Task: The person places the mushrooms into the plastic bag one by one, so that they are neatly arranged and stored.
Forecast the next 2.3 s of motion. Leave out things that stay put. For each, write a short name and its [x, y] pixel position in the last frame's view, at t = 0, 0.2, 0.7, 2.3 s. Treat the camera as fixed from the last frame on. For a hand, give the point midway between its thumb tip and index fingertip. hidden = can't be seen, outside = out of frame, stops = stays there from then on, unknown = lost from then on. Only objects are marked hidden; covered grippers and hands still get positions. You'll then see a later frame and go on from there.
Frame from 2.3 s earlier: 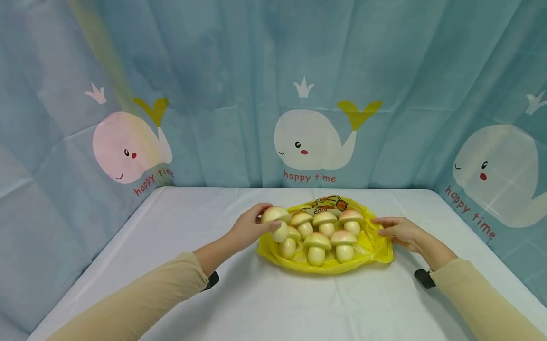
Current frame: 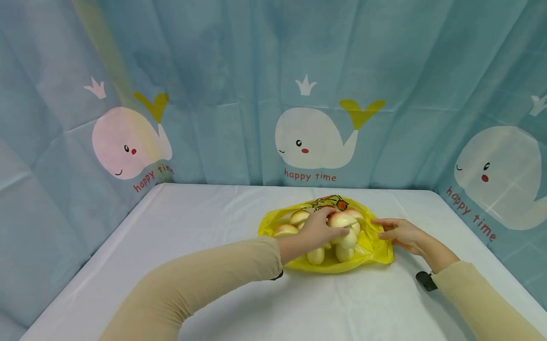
cream toy mushroom with pinkish cap: [344, 227] [350, 228] [364, 228] [365, 240]
left hand: [340, 221] [345, 223] [358, 222] [348, 238]

